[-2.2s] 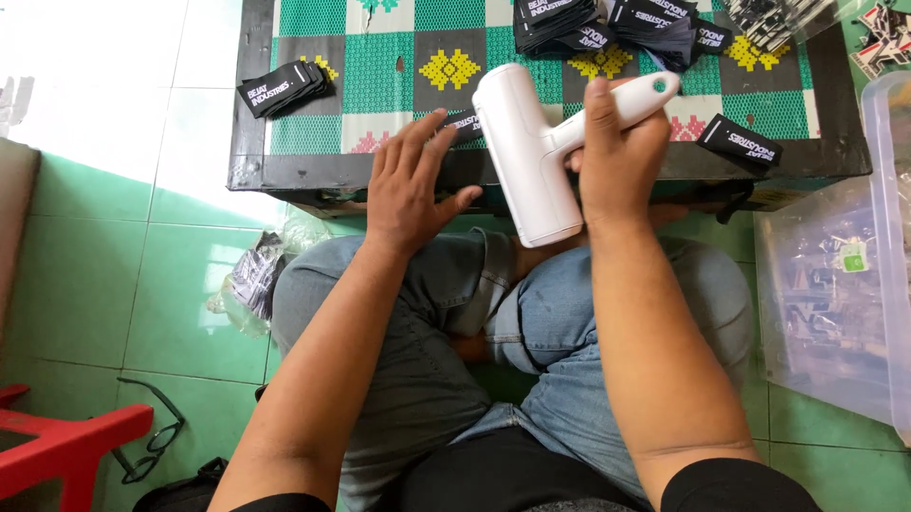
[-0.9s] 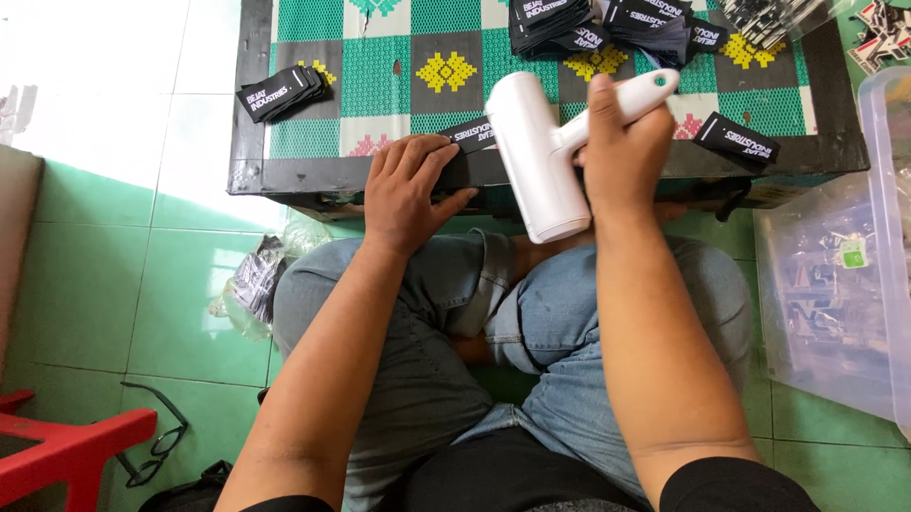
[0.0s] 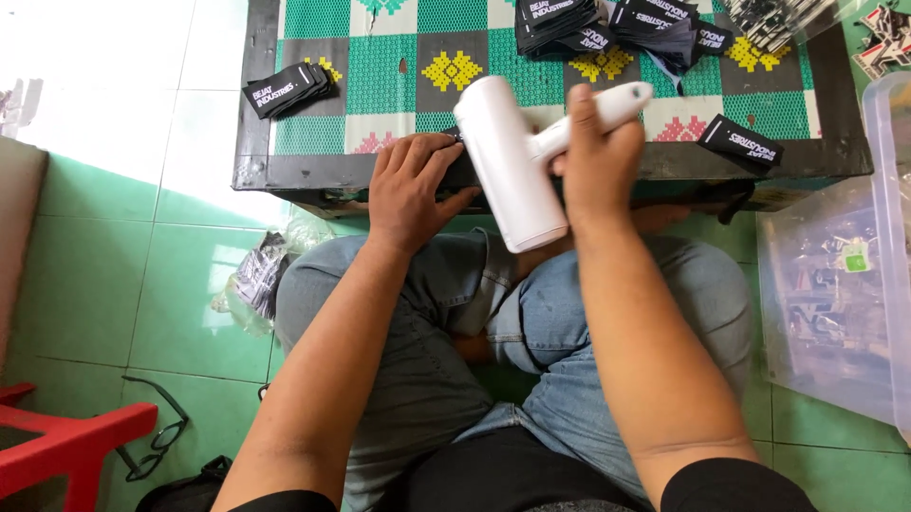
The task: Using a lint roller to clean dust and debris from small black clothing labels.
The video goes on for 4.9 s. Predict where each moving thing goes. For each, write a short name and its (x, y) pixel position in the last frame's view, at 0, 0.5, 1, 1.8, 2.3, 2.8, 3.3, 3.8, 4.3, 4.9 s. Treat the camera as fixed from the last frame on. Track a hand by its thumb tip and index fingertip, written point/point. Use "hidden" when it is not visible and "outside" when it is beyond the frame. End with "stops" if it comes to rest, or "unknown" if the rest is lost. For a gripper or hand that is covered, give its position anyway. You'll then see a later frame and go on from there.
white lint roller: (524, 155) (543, 146) (553, 142) (581, 126) (578, 127) (521, 146) (546, 141) (543, 143) (531, 146) (526, 146)
black clothing label with white back: (455, 137) (470, 135) (472, 133) (484, 174) (474, 152) (457, 131) (469, 127) (469, 128) (461, 130) (459, 131)
left hand: (477, 184)/(458, 145) (478, 186)/(457, 144) (477, 186)/(457, 145) (462, 193)/(457, 188) (460, 175)/(459, 160) (471, 168)/(455, 148) (460, 158)/(455, 144) stops
right hand: (579, 88)/(574, 110) (607, 82)/(599, 97) (622, 72)/(609, 103) (672, 62)/(646, 95) (662, 63)/(639, 95) (592, 80)/(570, 107) (608, 73)/(607, 90) (596, 75)/(596, 93) (582, 76)/(585, 94) (576, 76)/(579, 94)

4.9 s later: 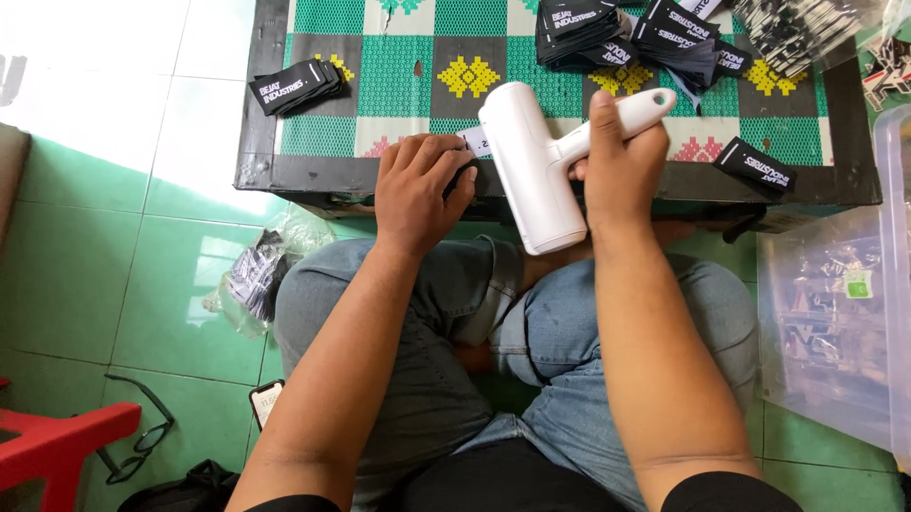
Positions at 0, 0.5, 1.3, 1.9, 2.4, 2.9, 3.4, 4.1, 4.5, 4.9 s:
white lint roller: (544, 161) (548, 160) (586, 144) (586, 144) (585, 142) (535, 162) (554, 155) (535, 165) (554, 162) (543, 163)
black clothing label with white back: (475, 141) (477, 141) (467, 124) (455, 133) (478, 128) (467, 134) (482, 136) (468, 136) stops
left hand: (473, 166)/(469, 156) (471, 166)/(465, 153) (476, 171)/(469, 152) (477, 168)/(453, 143) (489, 185)/(473, 141) (494, 192)/(476, 146) (494, 187)/(475, 143) (494, 188)/(473, 145) (471, 175)/(473, 146) (470, 172)/(472, 147)
right hand: (601, 93)/(600, 111) (613, 95)/(606, 109) (675, 83)/(649, 113) (671, 84)/(643, 116) (672, 83)/(648, 113) (597, 97)/(586, 121) (628, 87)/(618, 111) (593, 98)/(591, 115) (604, 94)/(608, 108) (593, 94)/(597, 111)

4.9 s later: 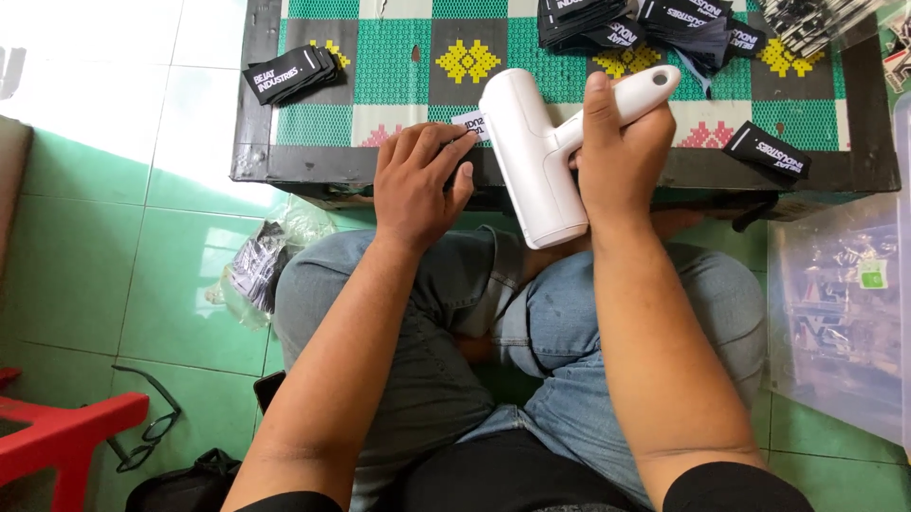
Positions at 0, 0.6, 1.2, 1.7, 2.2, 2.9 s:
white lint roller: (545, 151) (549, 155) (552, 152) (587, 133) (586, 133) (581, 124)
black clothing label with white back: (471, 127) (473, 125) (475, 127) (482, 161) (328, 82) (287, 69)
left hand: (470, 161)/(472, 135) (471, 160)/(474, 136) (475, 161)/(474, 135) (465, 172)/(466, 171) (315, 94)/(311, 80) (414, 123)/(405, 102)
right hand: (598, 77)/(602, 95) (601, 82)/(601, 102) (607, 80)/(603, 93) (668, 61)/(653, 90) (667, 62)/(646, 91) (684, 90)/(694, 93)

